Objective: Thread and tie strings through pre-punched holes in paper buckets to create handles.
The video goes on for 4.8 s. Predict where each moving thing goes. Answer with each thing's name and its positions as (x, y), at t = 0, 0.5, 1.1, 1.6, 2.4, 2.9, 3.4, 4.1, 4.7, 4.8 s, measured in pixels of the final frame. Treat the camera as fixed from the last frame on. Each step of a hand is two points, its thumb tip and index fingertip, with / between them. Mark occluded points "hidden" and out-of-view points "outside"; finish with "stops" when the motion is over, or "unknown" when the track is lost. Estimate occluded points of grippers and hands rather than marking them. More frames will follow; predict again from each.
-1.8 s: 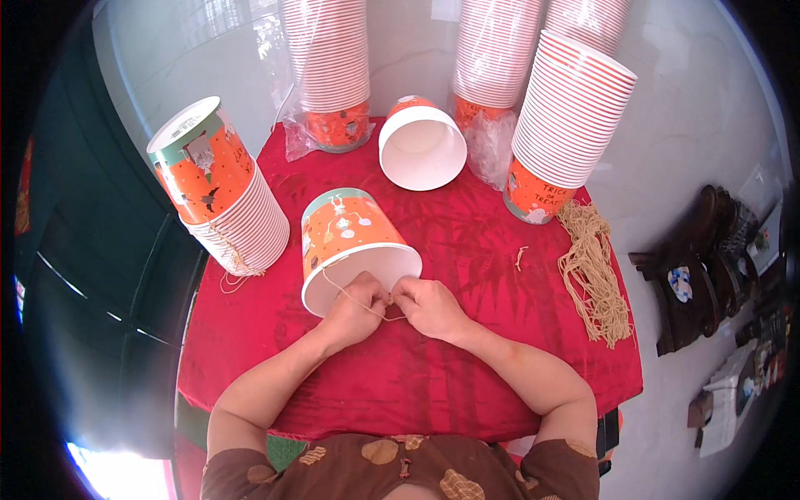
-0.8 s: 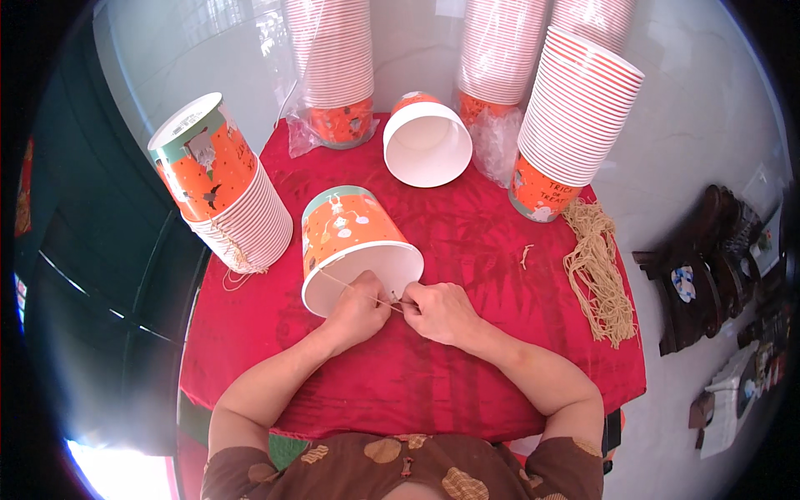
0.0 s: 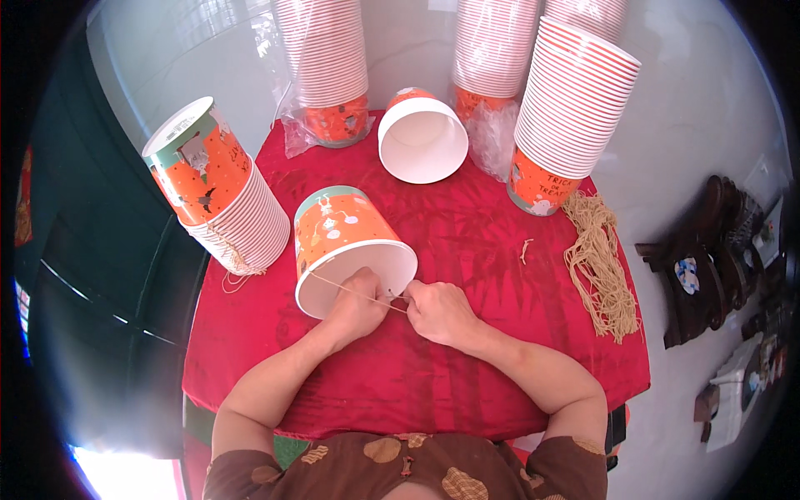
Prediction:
orange paper bucket: (350, 246) (351, 247) (350, 246) (349, 246) (352, 246) (351, 248) (355, 245) (361, 238) (381, 266) (390, 270)
tan twine string: (369, 297) (369, 298) (370, 300) (370, 299) (369, 301) (370, 298) (370, 293) (372, 290) (403, 307) (412, 317)
left hand: (378, 294)/(374, 295) (380, 291)/(375, 291) (387, 301)/(381, 293) (387, 300)/(379, 298) (386, 308)/(383, 305) (387, 309)/(381, 306) (387, 306)/(382, 303) (389, 295)/(392, 296) (319, 252)/(307, 242) (356, 280)/(324, 225)
right hand: (415, 302)/(412, 298) (412, 301)/(413, 299) (413, 300)/(411, 301) (410, 299)/(409, 302) (412, 299)/(410, 300) (409, 299)/(414, 301) (411, 296)/(413, 299) (421, 264)/(429, 268) (444, 242)/(456, 249) (452, 237)/(461, 241)

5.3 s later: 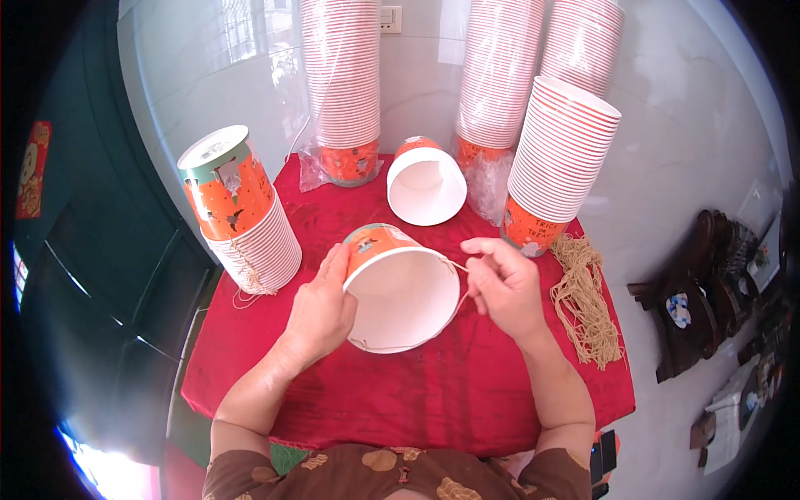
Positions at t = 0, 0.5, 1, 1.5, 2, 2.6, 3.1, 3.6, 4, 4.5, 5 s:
orange paper bucket: (398, 287) (391, 283) (397, 293) (400, 285) (398, 277) (407, 270) (409, 272) (408, 282) (399, 285) (397, 289) (390, 284)
tan twine string: (438, 331) (434, 330) (441, 338) (441, 332) (436, 321) (447, 294) (448, 296) (448, 292) (438, 292) (436, 298) (428, 289)
left hand: (346, 293)/(343, 245) (345, 308)/(328, 251) (355, 320)/(335, 263) (345, 308)/(336, 249) (333, 285)/(336, 240) (342, 290)/(338, 246) (350, 295)/(340, 250) (361, 300)/(342, 252) (353, 295)/(359, 243) (353, 312)/(355, 311) (351, 306)/(349, 307)
right hand: (470, 266)/(464, 251) (444, 278)/(464, 260) (456, 269)/(466, 268) (452, 274)/(463, 272) (472, 258)/(477, 246) (393, 349)/(397, 338) (395, 346)/(401, 340) (395, 348)/(401, 342) (399, 354)/(406, 346) (394, 362)/(398, 351) (401, 355)/(411, 353)

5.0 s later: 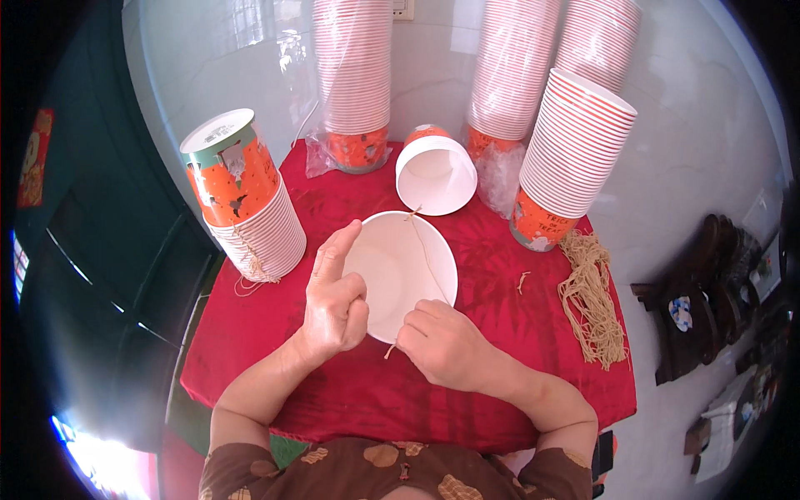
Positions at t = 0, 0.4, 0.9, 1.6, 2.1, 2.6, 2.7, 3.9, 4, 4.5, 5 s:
orange paper bucket: (398, 275) (391, 273) (408, 290) (402, 282) (407, 288) (395, 278) (394, 276) (404, 286) (403, 286) (397, 279) (386, 286)
left hand: (357, 297)/(354, 298) (347, 292)/(349, 292) (359, 308)/(357, 309) (350, 297)/(353, 301) (359, 307)/(356, 308) (351, 298)/(351, 299) (347, 293)/(349, 296) (352, 301)/(354, 302) (352, 302)/(354, 302) (351, 294)/(353, 297) (337, 285)/(343, 292)
right hand: (406, 349)/(417, 347) (408, 345)/(416, 344) (406, 364)/(413, 357) (409, 353)/(406, 343) (407, 366)/(412, 356) (408, 347)/(414, 345) (406, 345)/(414, 343) (404, 362)/(415, 352) (405, 363)/(414, 353) (410, 347)/(417, 346) (407, 343)/(410, 335)

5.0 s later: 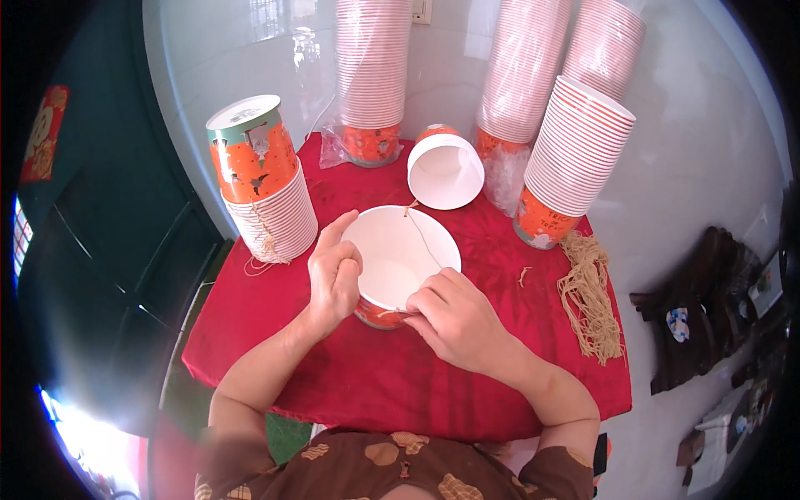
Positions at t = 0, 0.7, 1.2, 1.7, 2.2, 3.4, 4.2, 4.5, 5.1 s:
tan twine string: (434, 259) (430, 266) (430, 268) (431, 268) (428, 267) (437, 290) (434, 293) (433, 294) (427, 290)
left hand: (350, 262)/(355, 270) (368, 312)/(357, 272) (384, 317)/(378, 301) (378, 314)/(377, 308) (376, 319)/(378, 313) (399, 323)/(397, 317) (404, 312)/(402, 309) (405, 311)/(403, 308) (403, 306)/(396, 304)
right hand: (415, 320)/(418, 310) (415, 311)/(417, 306) (407, 311)/(411, 312) (404, 308)/(412, 307) (405, 311)/(409, 309) (430, 335)/(432, 327) (435, 341)/(428, 329) (436, 347)/(426, 335) (442, 328)/(443, 322)

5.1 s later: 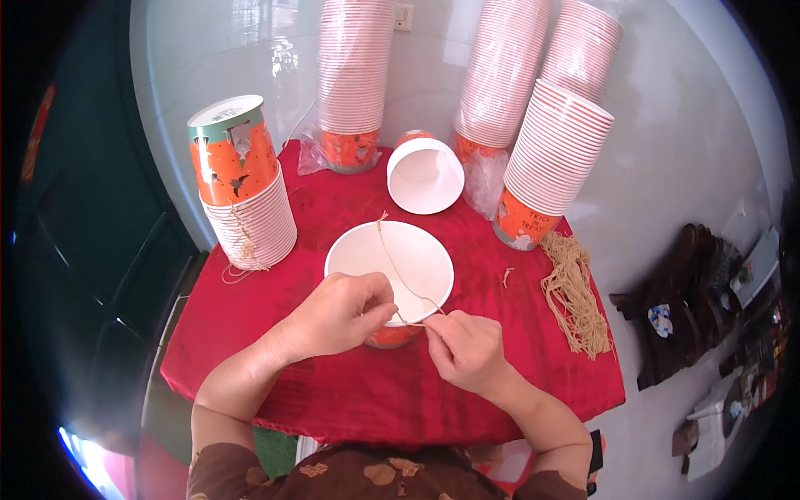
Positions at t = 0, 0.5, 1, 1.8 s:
orange paper bucket: (389, 280) (390, 284) (390, 284) (403, 318)
tan twine string: (412, 291) (416, 271) (436, 304) (411, 338)
left hand: (389, 308)/(381, 307) (379, 279)/(376, 294) (357, 245)/(368, 220) (365, 380)/(315, 309)
right hand: (430, 330)/(431, 324) (440, 293)/(444, 285) (449, 283)/(438, 270) (452, 352)/(449, 311)

